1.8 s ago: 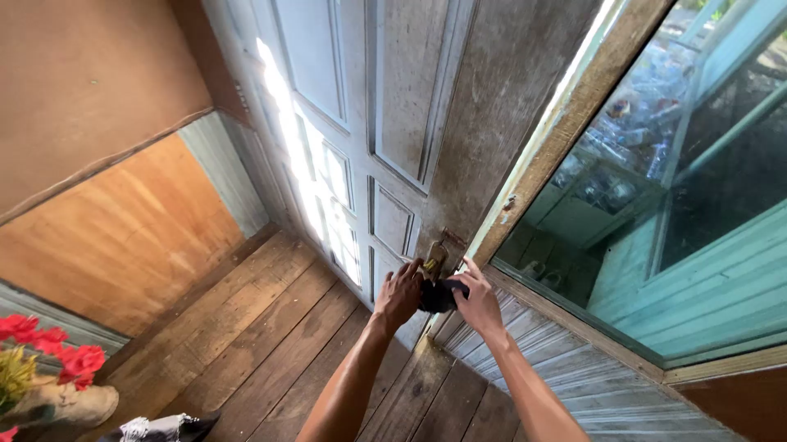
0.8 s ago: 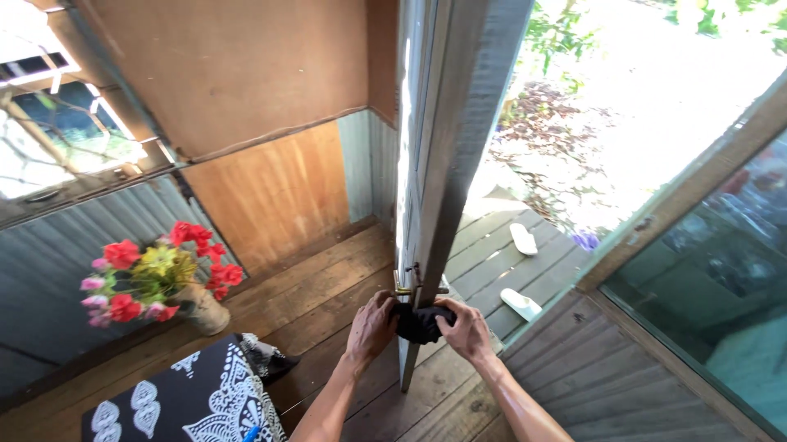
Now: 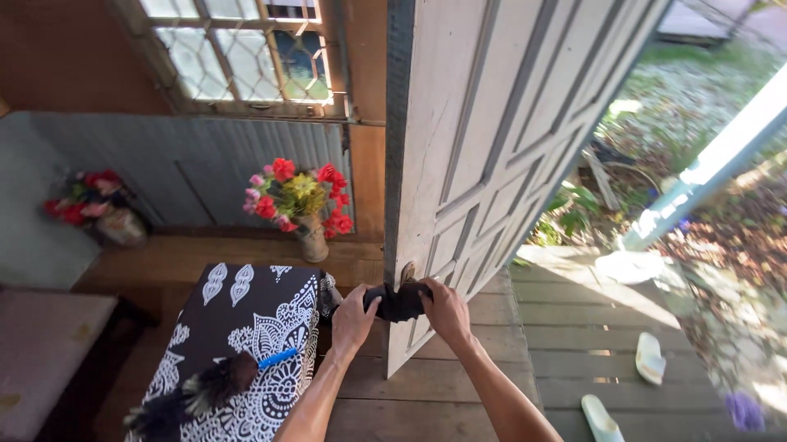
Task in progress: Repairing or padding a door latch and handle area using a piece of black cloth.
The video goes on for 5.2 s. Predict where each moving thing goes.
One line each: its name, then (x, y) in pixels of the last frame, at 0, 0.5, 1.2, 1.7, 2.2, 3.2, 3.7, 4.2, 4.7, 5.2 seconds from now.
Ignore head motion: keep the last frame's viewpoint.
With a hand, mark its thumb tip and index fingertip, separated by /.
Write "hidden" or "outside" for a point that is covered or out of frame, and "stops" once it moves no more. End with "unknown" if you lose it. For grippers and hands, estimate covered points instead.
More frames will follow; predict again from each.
black cloth: (397, 302) (411, 301) (352, 194) (330, 144) (337, 133) (414, 77) (378, 72) (375, 72) (377, 70) (359, 71)
pale grey panelled wooden door: (498, 172) (518, 143) (484, 55) (466, 46) (470, 42) (459, 39) stops
left hand: (379, 298)/(372, 291) (392, 273)/(372, 263) (336, 168)/(326, 160) (320, 121)/(312, 112) (316, 126)/(304, 122) (403, 89)/(392, 75) (362, 83)/(354, 70) (365, 84)/(362, 68) (358, 86)/(364, 68) (348, 88)/(347, 69)
right hand: (421, 294)/(421, 283) (418, 290)/(415, 279) (363, 188)/(357, 181) (339, 141)/(337, 137) (353, 120)/(352, 117) (434, 90)/(430, 73) (401, 84)/(394, 69) (393, 79)/(388, 63) (390, 77)/(389, 60) (378, 84)/(371, 62)

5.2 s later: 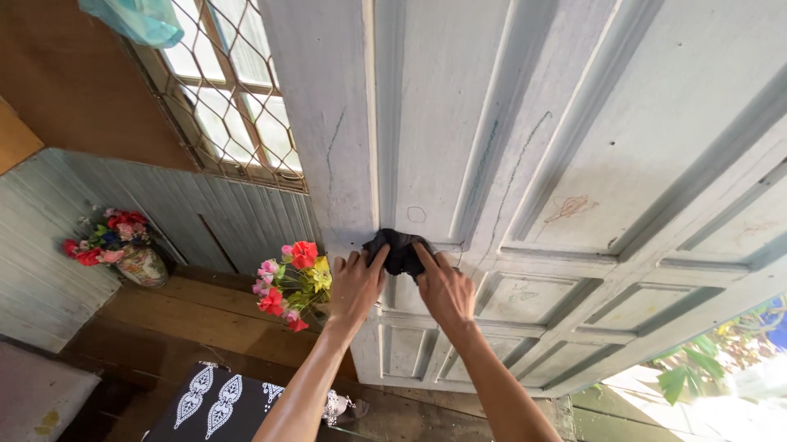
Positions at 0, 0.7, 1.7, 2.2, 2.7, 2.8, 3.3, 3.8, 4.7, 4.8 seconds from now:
black cloth: (400, 250) (444, 251) (423, 250) (556, 260) (647, 266) (639, 265) (547, 267) (654, 269) (633, 266) (621, 264)
left hand: (381, 271)/(383, 244) (432, 270)/(437, 246) (404, 266)/(405, 240) (519, 274)/(532, 250) (627, 282)/(634, 254) (607, 281)/(619, 257) (520, 289)/(526, 260) (622, 287)/(631, 258) (594, 279)/(611, 259) (572, 278)/(589, 256)
right hand: (427, 276)/(420, 241) (467, 273)/(464, 245) (451, 269)/(443, 239) (582, 284)/(575, 250) (666, 286)/(665, 258) (665, 285)/(664, 255) (575, 285)/(569, 256) (686, 288)/(683, 258) (669, 281)/(666, 261) (659, 281)/(655, 260)

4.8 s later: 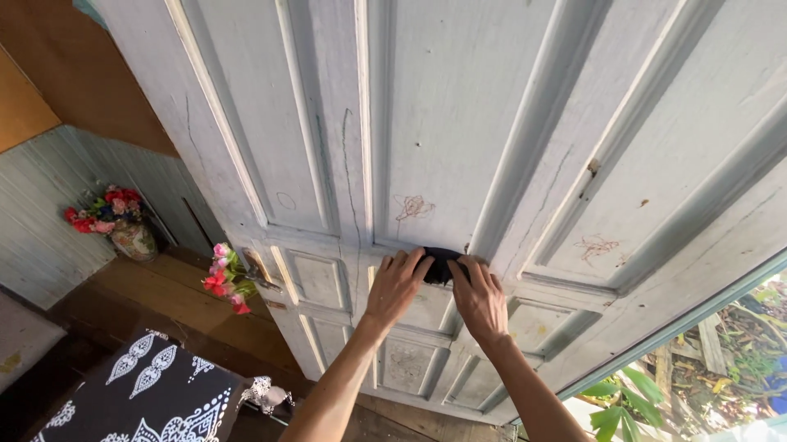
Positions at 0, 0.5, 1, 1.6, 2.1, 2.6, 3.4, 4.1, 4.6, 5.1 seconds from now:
black cloth: (440, 264) (403, 253) (530, 276) (620, 300) (590, 287) (572, 287) (620, 289) (607, 285) (638, 282) (615, 287)
left hand: (408, 275)/(424, 256) (376, 263)/(385, 242) (496, 284)/(512, 266) (588, 310)/(604, 288) (548, 300)/(571, 277) (531, 297)/(553, 277) (577, 292)/(601, 275) (568, 291)/(590, 272) (598, 287)/(625, 272) (579, 293)/(597, 276)
right hand: (458, 282)/(453, 261) (430, 269)/(420, 245) (554, 289)/(552, 267) (645, 319)/(648, 296) (609, 303)/(616, 282) (598, 300)/(597, 281) (651, 309)/(650, 293) (645, 302)/(635, 279) (664, 294)/(663, 278) (642, 303)/(641, 282)

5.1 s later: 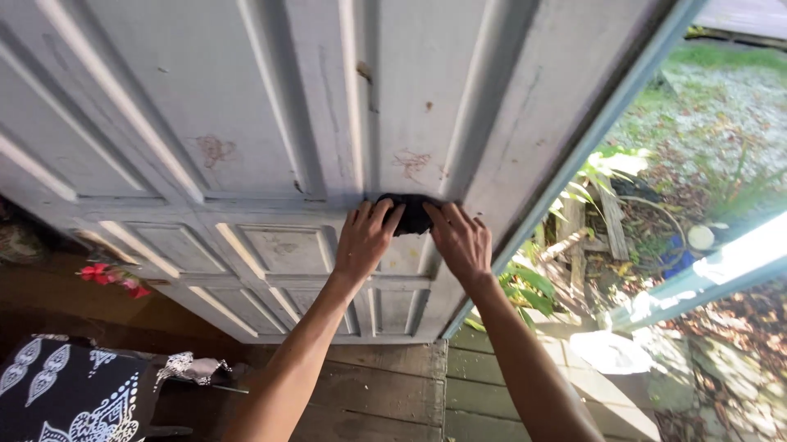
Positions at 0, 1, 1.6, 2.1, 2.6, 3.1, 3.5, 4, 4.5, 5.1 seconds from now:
black cloth: (412, 214) (457, 252) (367, 216) (205, 247) (180, 251) (293, 249) (397, 252) (428, 244) (410, 242) (373, 231)
left hand: (385, 226)/(397, 205) (421, 256)/(435, 241) (342, 219)/(355, 200) (183, 254)/(190, 236) (172, 263)/(171, 247) (276, 265)/(287, 242) (366, 266)/(386, 253) (400, 264)/(412, 249) (384, 263)/(391, 244) (345, 247)/(353, 232)
right hand: (435, 225)/(428, 204) (479, 260)/(478, 244) (385, 226)/(383, 210) (235, 251)/(218, 241) (199, 254)/(185, 242) (308, 261)/(299, 243) (427, 265)/(414, 243) (449, 257)/(449, 241) (427, 254)/(430, 243) (381, 241)/(384, 227)

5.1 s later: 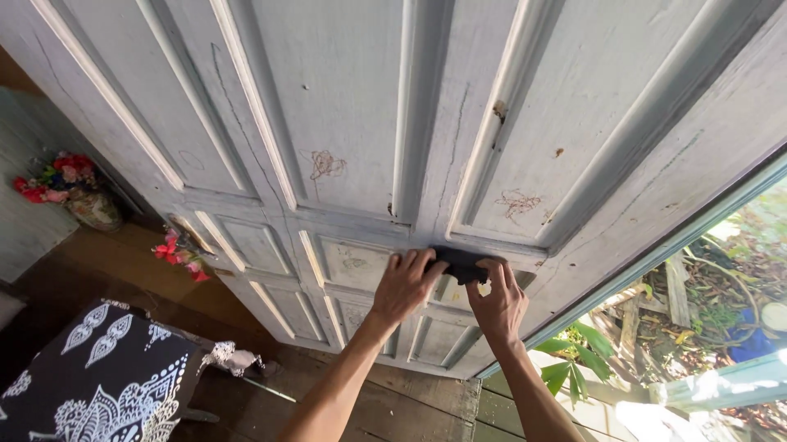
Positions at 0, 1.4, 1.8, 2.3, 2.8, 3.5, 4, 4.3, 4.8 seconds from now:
black cloth: (464, 264) (152, 233) (141, 227) (147, 226) (105, 228) (115, 219) (104, 214) (122, 221) (107, 200)
pale grey panelled wooden door: (325, 165) (325, 165) (325, 165) (325, 165) (280, 169) (295, 156) (290, 161) stops
left hand: (427, 273)/(440, 260) (146, 248)/(141, 235) (134, 250)/(128, 236) (135, 229)/(124, 234) (102, 235)/(90, 222) (90, 220)/(81, 201) (98, 213)/(86, 201) (114, 224)/(107, 213) (104, 207)/(99, 193)
right hand: (474, 276)/(482, 263) (161, 247)/(153, 231) (154, 236)/(151, 223) (165, 239)/(170, 238) (111, 232)/(126, 223) (152, 215)/(159, 211) (115, 220)/(121, 207) (130, 223)/(139, 215) (117, 205)/(120, 192)

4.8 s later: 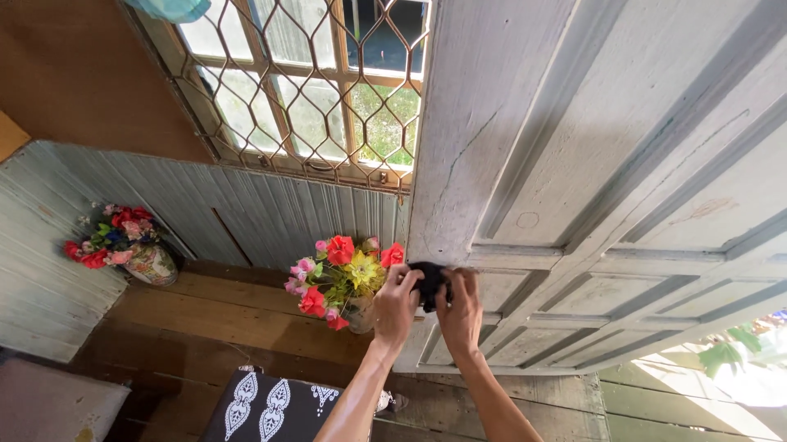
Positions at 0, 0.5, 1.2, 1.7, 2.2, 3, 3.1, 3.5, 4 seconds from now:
black cloth: (428, 282) (424, 296) (446, 327) (454, 320) (465, 318) (418, 341) (416, 315) (407, 310) (408, 296)
left hand: (416, 290)/(418, 276) (402, 306)/(398, 298) (426, 332)/(425, 332) (438, 322)/(437, 313) (445, 324)/(442, 314) (393, 327)/(387, 327) (399, 305)/(391, 303) (395, 306)/(390, 301) (398, 292)/(394, 288)
right hand: (443, 286)/(447, 271) (449, 307)/(450, 294) (464, 328)/(468, 316) (475, 315)/(469, 303) (487, 317)/(483, 304) (435, 336)/(438, 330) (436, 323)/(438, 311) (414, 311)/(420, 306) (411, 301)/(414, 298)

